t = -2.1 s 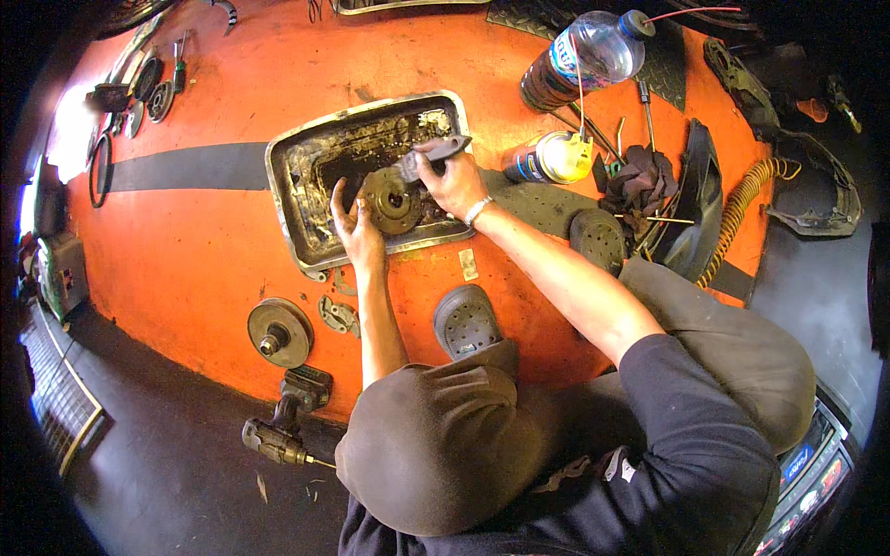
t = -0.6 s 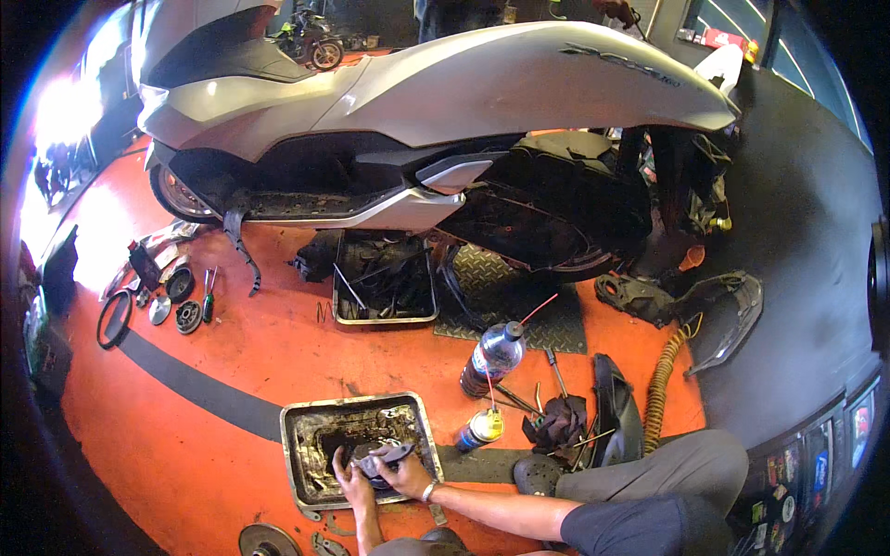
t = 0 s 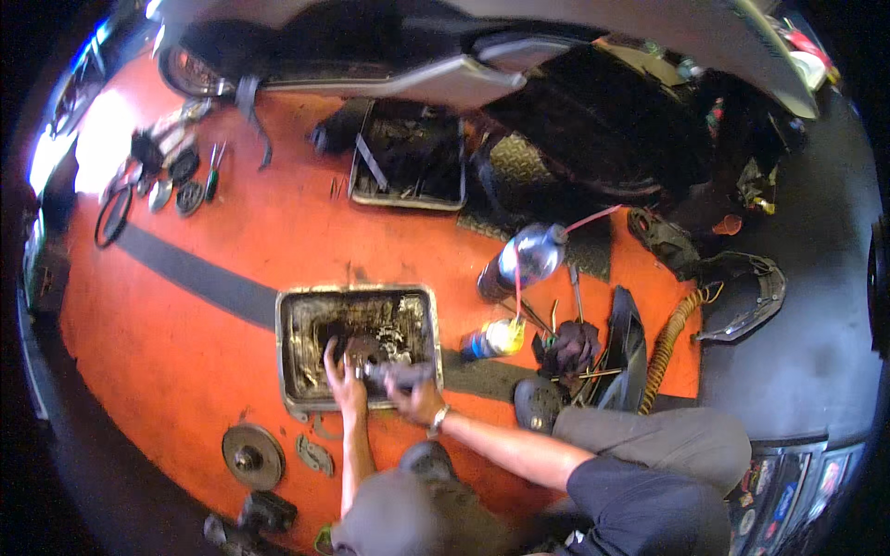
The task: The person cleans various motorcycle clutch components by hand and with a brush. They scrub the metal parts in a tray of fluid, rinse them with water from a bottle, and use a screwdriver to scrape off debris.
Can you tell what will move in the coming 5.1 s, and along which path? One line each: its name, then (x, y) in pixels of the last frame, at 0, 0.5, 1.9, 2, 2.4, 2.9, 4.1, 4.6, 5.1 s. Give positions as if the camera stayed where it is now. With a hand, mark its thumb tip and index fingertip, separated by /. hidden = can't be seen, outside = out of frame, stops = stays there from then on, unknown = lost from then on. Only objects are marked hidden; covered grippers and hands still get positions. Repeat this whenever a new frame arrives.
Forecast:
round metal clutch plate: (364, 359) (361, 370) (353, 334) (349, 339) (358, 338) (360, 360) (380, 358) stops
dark-handled paintbrush: (399, 374) (387, 378) (423, 365) stops
large plastic bottle with blue cap and red straw: (521, 263) (521, 263) (514, 257) (524, 250) (630, 313) (517, 451) (490, 453) (502, 452) (497, 454)
left hand: (343, 359)/(330, 342) (346, 363)/(336, 346) (329, 342)/(315, 319) (323, 347)/(311, 324) (319, 346)/(310, 329) (343, 355)/(339, 336) (358, 355)/(352, 340) stops
right hand: (390, 379)/(390, 373) (381, 375)/(379, 368) (525, 258)/(535, 235) (537, 239)/(544, 219) (635, 286)/(616, 264) (482, 434)/(489, 436) (458, 435)/(458, 433) (464, 427)/(476, 433) (458, 433)/(463, 437)

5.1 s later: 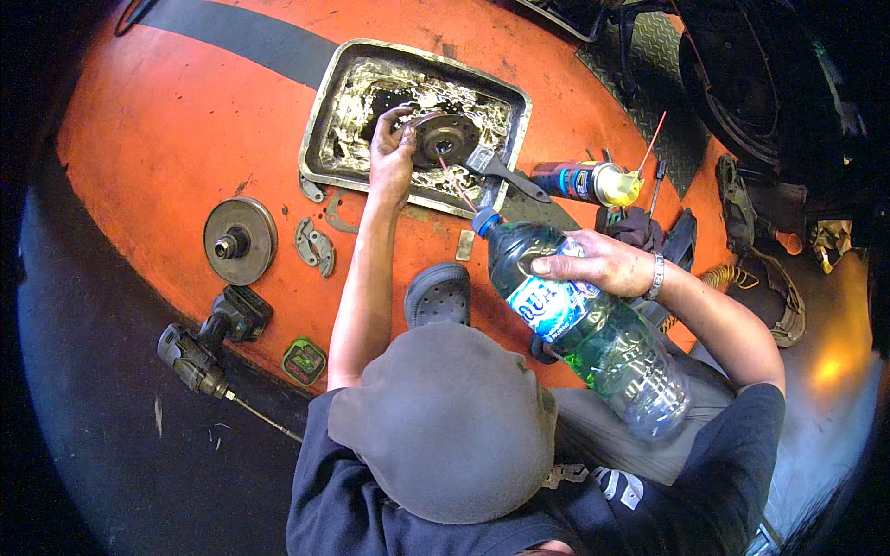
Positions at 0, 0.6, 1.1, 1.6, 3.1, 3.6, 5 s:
round metal clutch plate: (442, 142) (437, 139) (427, 135) (427, 132) (443, 145) (437, 142) (423, 146)
large plastic bottle with blue cap and red straw: (584, 322) (588, 326) (580, 324) (579, 324) (574, 299) (580, 298) (600, 331)
left hand: (415, 126)/(411, 107) (406, 127)/(401, 109) (399, 127)/(392, 108) (399, 132)/(388, 107) (410, 148)/(402, 121) (402, 144)/(394, 118) (392, 108)/(446, 110)
right hand: (538, 272)/(528, 277) (540, 272)/(536, 277) (531, 275)/(542, 295) (527, 279)/(543, 301) (536, 239)/(528, 254) (544, 237)/(531, 247) (553, 309)/(543, 299)

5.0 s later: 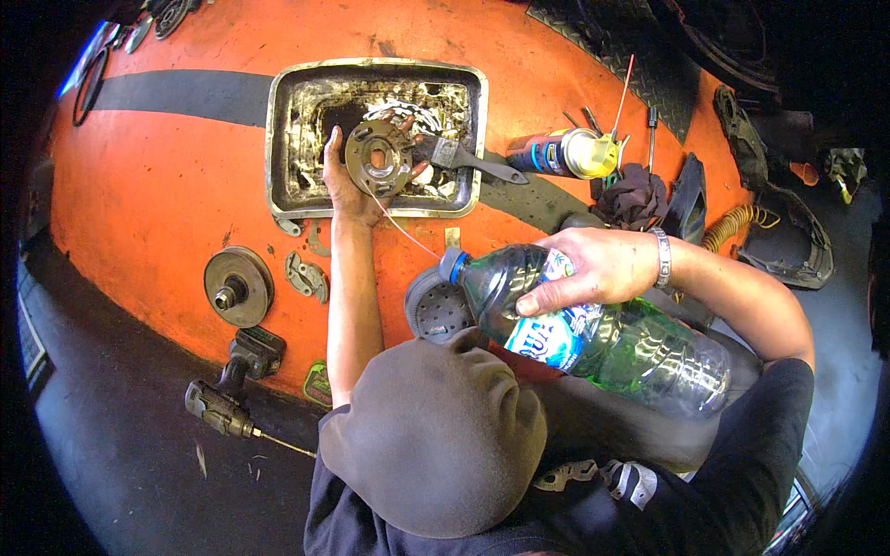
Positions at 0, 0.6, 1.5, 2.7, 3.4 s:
large plastic bottle with blue cap and red straw: (591, 328) (584, 312) (593, 314) (579, 312) (571, 315)
left hand: (335, 129)/(393, 113) (344, 125)/(402, 115) (341, 132)/(391, 122) (322, 127)/(369, 116) (330, 128)/(376, 123)
right hand: (529, 316)/(526, 299) (519, 278)/(537, 291) (525, 275)/(542, 285) (534, 283)/(521, 273) (525, 281)/(512, 268)

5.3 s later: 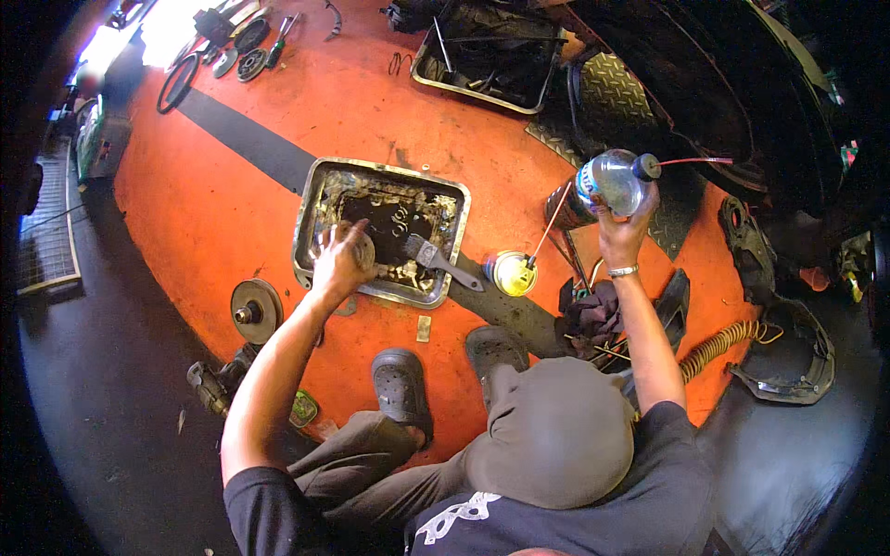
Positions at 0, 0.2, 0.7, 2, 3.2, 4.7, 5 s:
round metal clutch plate: (356, 249) (343, 248) (373, 288) (342, 248) (374, 314) (395, 325) (377, 337)
large plastic bottle with blue cap and red straw: (601, 189) (589, 177) (598, 165) (571, 177) stops
bunch of metal T-handle socket wrenches: (577, 271) (577, 271) (577, 271) (577, 271) (638, 300) (611, 343) (660, 353)
left hand: (372, 271)/(367, 222) (363, 249)/(334, 228) (345, 270)/(370, 271) (334, 217)/(356, 222) (381, 291)/(392, 296) (410, 310)/(416, 309) (404, 319)/(412, 320)
right hand: (591, 198)/(647, 175) (581, 199)/(628, 173) (587, 199)/(633, 180) (560, 382)/(577, 367) (632, 333)/(653, 326) (621, 351)/(622, 346) (703, 365)/(712, 351)

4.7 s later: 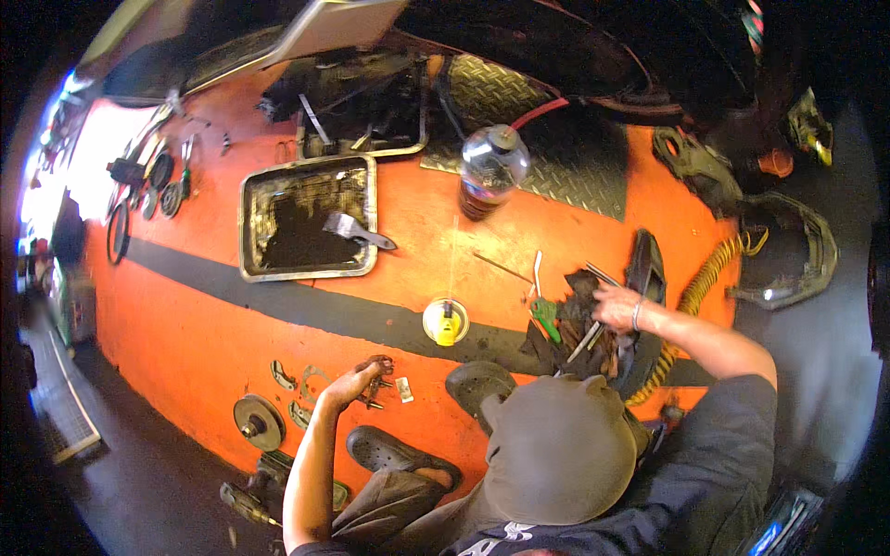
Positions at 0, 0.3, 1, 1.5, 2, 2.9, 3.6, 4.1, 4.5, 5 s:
round metal clutch plate: (374, 382) (363, 399) (389, 388) (374, 391) (383, 401) (388, 366) (415, 378) stops
green-handled air blow gun with bent metal nozzle: (544, 311) (544, 311) (544, 311) (544, 311) (544, 311) (587, 305) (504, 378) (509, 368) stops
bunch of metal T-handle socket wrenches: (595, 322) (639, 318) (360, 106) (344, 119) (293, 127) (293, 127) hidden hidden hidden hidden
left hand: (382, 363)/(390, 359) (380, 373)/(391, 371) (402, 372)/(416, 371) (376, 374)/(394, 370) (395, 383)/(409, 385) (371, 342)/(397, 346) (417, 360)/(424, 350) (427, 363)/(429, 350) stops
right hand: (612, 323)/(611, 318) (697, 310)/(703, 290) (364, 97)/(373, 98) (346, 95)/(370, 92) (306, 185)/(322, 160) (575, 316)/(584, 295) (502, 393)/(505, 382) (508, 384)/(510, 371) stops

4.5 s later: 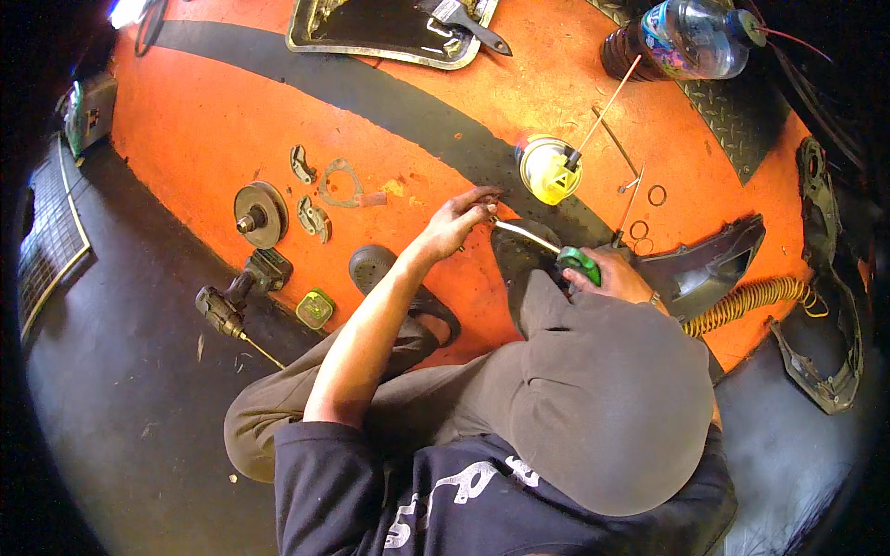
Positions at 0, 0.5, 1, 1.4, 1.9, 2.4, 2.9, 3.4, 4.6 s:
round metal clutch plate: (476, 218) (471, 216) (466, 218) (467, 216) (464, 216) (464, 218) (499, 236) (508, 243) (506, 245)
green-handled air blow gun with bent metal nozzle: (573, 260) (571, 253) (564, 250) (556, 244) (540, 262) (563, 254) (569, 265) (583, 271) (577, 270)
left hand: (494, 208)/(498, 192) (485, 206)/(493, 191) (475, 199)/(486, 191) (472, 197)/(485, 190) (468, 200)/(484, 192) (469, 200)/(483, 195) (502, 263)/(501, 202) (509, 272)/(512, 213) (511, 270)/(509, 210)
right hand: (566, 275)/(573, 263) (562, 277)/(567, 264) (559, 265)/(565, 256) (550, 258)/(560, 250) (540, 276)/(544, 265) (560, 270)/(564, 268) (570, 280)/(581, 273) (582, 284)/(595, 273) (575, 286)/(588, 273)

